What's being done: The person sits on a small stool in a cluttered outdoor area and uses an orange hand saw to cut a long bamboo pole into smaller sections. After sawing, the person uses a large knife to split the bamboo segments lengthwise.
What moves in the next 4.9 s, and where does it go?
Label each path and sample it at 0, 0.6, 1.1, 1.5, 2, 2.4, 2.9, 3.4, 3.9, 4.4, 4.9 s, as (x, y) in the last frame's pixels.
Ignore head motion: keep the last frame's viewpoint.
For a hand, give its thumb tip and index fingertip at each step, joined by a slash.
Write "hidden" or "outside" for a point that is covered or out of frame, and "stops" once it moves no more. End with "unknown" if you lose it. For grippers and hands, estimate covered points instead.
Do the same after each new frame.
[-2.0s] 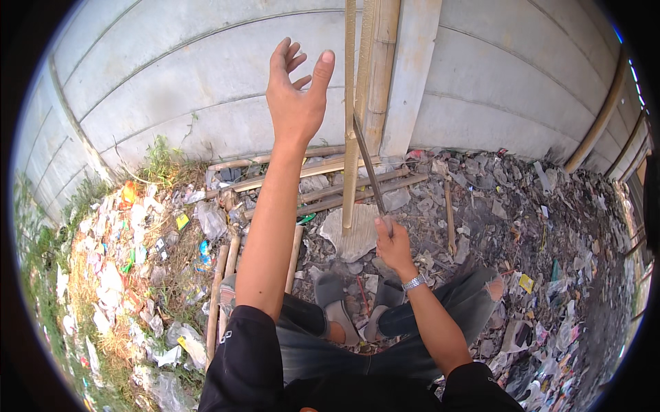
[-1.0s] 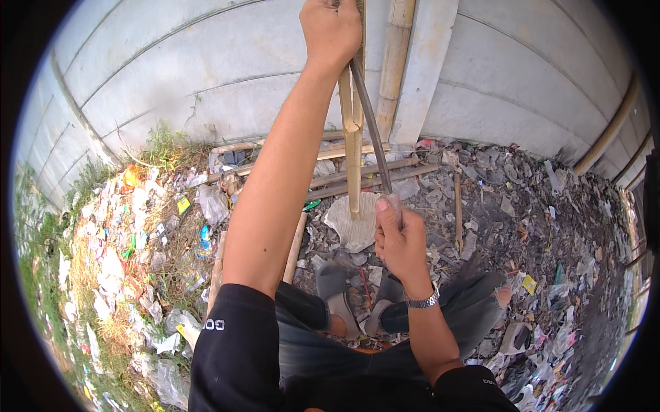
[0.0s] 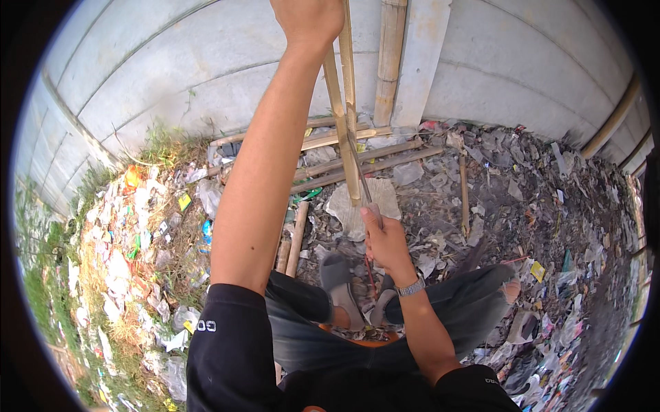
large knife: (363, 180) (353, 187) (358, 194) (333, 114) (354, 210) (358, 203) (345, 177) (359, 222) (362, 214) (485, 163) (516, 154)
narrow bamboo strip: (338, 108) (324, 108) (323, 110) (322, 109) (318, 105) (332, 100) (316, 104) (306, 107) (278, 116) (294, 157) (471, 195)
thin bamboo strip: (348, 67) (346, 89) (330, 90) (327, 79) (347, 92) (396, 86) (318, 85) (321, 111) (318, 129) (316, 145) (316, 145)
left hand: outside outside outside outside outside outside outside outside (181, 19)/(201, 10) (166, 125)/(175, 110) (418, 174)/(420, 173)
right hand: (366, 209)/(367, 236) (355, 234)/(359, 252) (360, 222)/(365, 242) (343, 177)/(344, 197) (353, 233)/(359, 252) (368, 224)/(368, 246) (346, 209)/(352, 229) (360, 245)/(361, 264) (364, 239)/(369, 256) (484, 227)/(484, 238) (504, 222)/(499, 228)

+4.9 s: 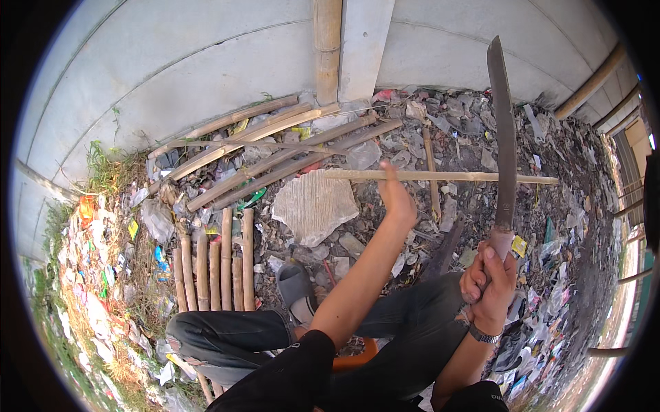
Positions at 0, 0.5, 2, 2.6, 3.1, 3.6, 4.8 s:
large knife: (505, 149) (501, 173) (520, 165) (495, 157) (489, 150) (482, 147) (494, 163)
narrow bamboo strip: (438, 176) (470, 190) stops
thin bamboo strip: (253, 144) (271, 143) (421, 217) (494, 189) stops
dark weathered bamboo piece: (304, 162) (304, 162) (304, 162) (304, 162) (300, 166) (233, 134) (300, 168)
left hand: (369, 169)/(373, 163) (306, 163)/(302, 146) (346, 222)/(347, 208) (353, 175)/(343, 161) (276, 182)/(273, 170) (222, 139)/(233, 122) (258, 147)/(257, 134)
right hand: (488, 246)/(481, 252) (500, 252)/(492, 255) (507, 260)/(500, 269) (491, 246)/(487, 256) (487, 242)/(484, 254) (481, 250)/(477, 258) (503, 238)/(498, 239)

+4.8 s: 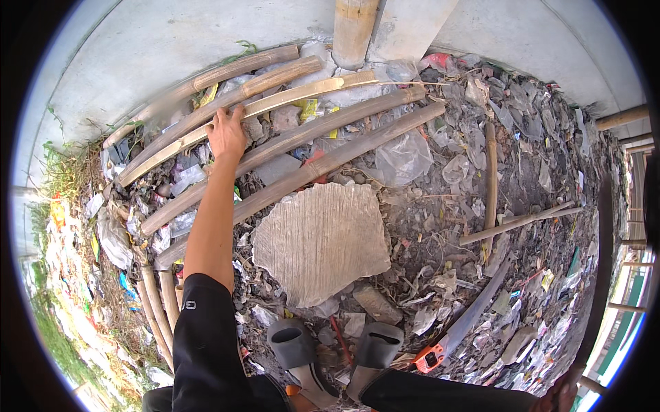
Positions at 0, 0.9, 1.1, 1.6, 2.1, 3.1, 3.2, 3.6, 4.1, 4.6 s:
large knife: (602, 268) (611, 343) hidden hidden hidden hidden hidden hidden hidden hidden
right hand: (567, 385)/(562, 380) (536, 404)/(531, 402) outside unknown

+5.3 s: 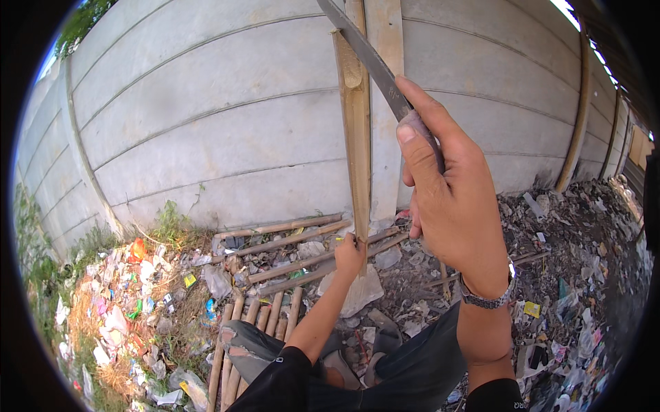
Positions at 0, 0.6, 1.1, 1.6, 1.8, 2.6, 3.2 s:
large knife: (378, 72) (347, 101) (347, 97) (349, 98) (350, 99) (346, 101) (387, 63)
pale half-split bamboo length: (357, 144) (335, 163) (340, 162) (341, 164) (342, 163) (337, 163) (337, 141)
left hand: (361, 240)/(355, 239) (352, 247)/(346, 247) (353, 249)/(348, 248) (354, 249)/(348, 248) (354, 250)/(348, 249) (353, 251)/(347, 249) (355, 235)/(352, 235)
right hand: (405, 127)/(402, 90) (361, 164)/(366, 126) (362, 165)/(370, 119) (360, 164)/(365, 125) (360, 168)/(366, 127) (358, 170)/(363, 130) (405, 112)/(399, 65)

